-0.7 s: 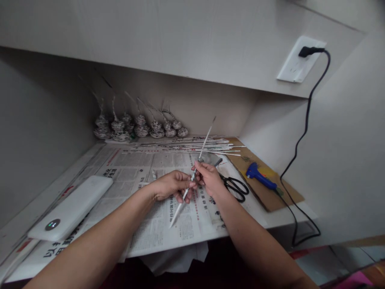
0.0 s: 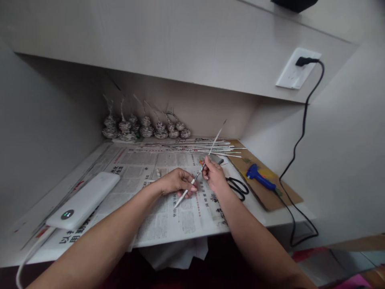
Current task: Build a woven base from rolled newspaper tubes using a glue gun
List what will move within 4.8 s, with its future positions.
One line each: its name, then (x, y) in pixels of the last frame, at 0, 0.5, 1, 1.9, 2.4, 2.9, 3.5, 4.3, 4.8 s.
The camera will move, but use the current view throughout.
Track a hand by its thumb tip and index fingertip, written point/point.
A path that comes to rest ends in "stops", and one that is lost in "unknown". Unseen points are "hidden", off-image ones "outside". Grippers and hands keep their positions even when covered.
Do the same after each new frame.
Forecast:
long rolled newspaper tube: (203, 166) (207, 164) (210, 161) (212, 157) (213, 158) (203, 165) (200, 165) stops
left hand: (198, 191)/(197, 189) (196, 187)/(197, 188) (196, 192)/(197, 189) (199, 185)/(196, 185) (190, 179)/(187, 182) (197, 177)/(199, 181) (192, 177)/(189, 179) (199, 180)/(197, 184) (199, 181)/(193, 186)
right hand: (207, 157)/(204, 164) (209, 155)/(205, 162) (208, 155)/(206, 162) (208, 156)/(206, 162) (207, 156)/(206, 164) (205, 158)/(202, 163) (200, 160)/(199, 165) (195, 167)/(194, 171) (196, 166)/(194, 171)

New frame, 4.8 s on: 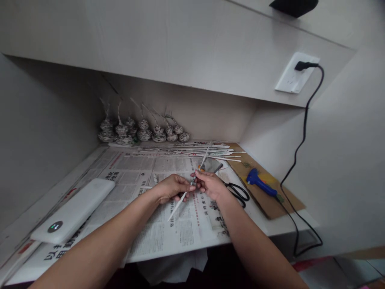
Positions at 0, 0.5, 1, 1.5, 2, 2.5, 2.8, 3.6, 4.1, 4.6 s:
long rolled newspaper tube: (197, 173) (197, 174) (200, 170) (196, 174) (201, 172) (201, 172) (198, 169) (184, 156) (181, 158) (190, 171)
left hand: (197, 188)/(191, 193) (195, 184)/(194, 191) (195, 187)/(190, 194) (193, 183)/(188, 191) (192, 179)/(189, 189) (188, 180)/(187, 177) (182, 172)/(182, 176) (176, 157)/(175, 153) (171, 153)/(170, 153) (177, 159)/(174, 162)
right hand: (195, 171)/(193, 176) (197, 168)/(194, 173) (196, 169)/(198, 175) (194, 169)/(193, 174) (198, 165)/(202, 175) (196, 165)/(201, 175) (193, 169)/(195, 178) (180, 159)/(176, 155) (172, 158)/(173, 164) (180, 171)/(181, 170)

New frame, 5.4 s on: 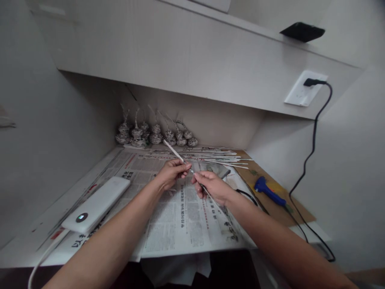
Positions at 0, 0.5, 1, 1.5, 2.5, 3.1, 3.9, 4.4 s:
long rolled newspaper tube: (205, 189) (206, 195) (207, 197) (209, 198) (211, 203) (211, 207) (214, 207) (216, 209)

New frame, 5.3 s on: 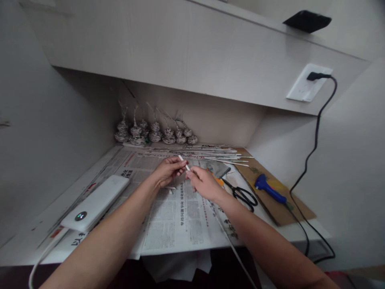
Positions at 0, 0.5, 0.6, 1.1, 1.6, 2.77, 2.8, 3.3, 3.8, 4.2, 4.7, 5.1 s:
long rolled newspaper tube: (213, 209) (212, 210) (212, 210) (214, 210) (214, 210) (211, 213) (212, 213) (215, 214) (206, 187) (197, 152) hidden hidden
left hand: (188, 162)/(186, 165) (188, 163)/(187, 165) (188, 163)/(187, 164) (188, 164)/(188, 165) (190, 166)/(189, 167) (190, 169)/(191, 165) (190, 169)/(191, 165) (189, 166)/(187, 167) (167, 148)/(165, 150) (167, 155)/(164, 152) (180, 158)/(179, 153) (186, 165)/(189, 157)
right hand: (186, 171)/(188, 178) (189, 167)/(190, 177) (189, 169)/(193, 178) (191, 168)/(191, 177) (189, 170)/(189, 179) (191, 170)/(191, 181) (192, 170)/(191, 181) (190, 172)/(189, 182) (199, 179)/(195, 186) (205, 155)/(203, 156) (192, 154)/(189, 154) (193, 163)/(190, 160)

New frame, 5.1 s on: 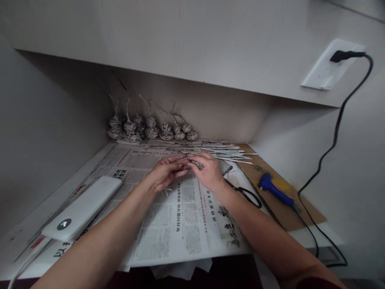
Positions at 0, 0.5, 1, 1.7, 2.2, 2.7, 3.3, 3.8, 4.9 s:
long rolled newspaper tube: hidden hidden hidden hidden hidden (191, 152) (153, 155) (183, 146) hidden
short newspaper tube offcuts: (167, 191) (167, 191) (167, 191) (167, 191) (167, 191) (167, 191) (167, 191) (167, 191) (178, 197)
left hand: (182, 165)/(186, 155) (186, 169)/(190, 158) (178, 156)/(177, 153) (180, 163)/(180, 157) (197, 189)/(198, 184) (149, 142)/(154, 142) (182, 155)/(186, 163) (153, 146)/(154, 150) (176, 195)/(173, 193)
right hand: (190, 162)/(186, 159) (195, 164)/(193, 166) (220, 165)/(226, 177) (196, 155)/(198, 158) (190, 170)/(191, 175) (213, 155)/(213, 155) (189, 152)/(188, 151) (217, 148)/(215, 146) (255, 207)/(251, 207)

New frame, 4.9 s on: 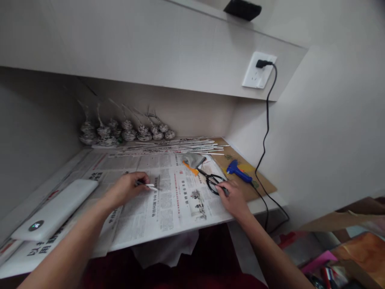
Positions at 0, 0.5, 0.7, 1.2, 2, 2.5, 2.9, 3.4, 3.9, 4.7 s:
short newspaper tube offcuts: (149, 186) (156, 197) (155, 200) (135, 180) (171, 183) (181, 182) stops
thin rolled newspaper tube: hidden hidden hidden hidden hidden hidden hidden hidden (176, 147) (169, 156)
left hand: (149, 186)/(147, 185) (152, 193)/(158, 193) (152, 196)/(159, 196) (130, 179)/(135, 178) (164, 184)/(167, 182) (174, 171)/(179, 170) (157, 159)/(160, 158) (158, 164)/(163, 164) (160, 166)/(165, 164) (164, 168)/(168, 168)
right hand: (218, 186)/(216, 187) (217, 191)/(218, 190) (216, 190)/(220, 191) (216, 189)/(219, 189) (215, 189)/(218, 190) (215, 190)/(217, 189) (215, 188)/(219, 193) (195, 157)/(192, 159) (181, 144)/(180, 145) (175, 154)/(175, 154)

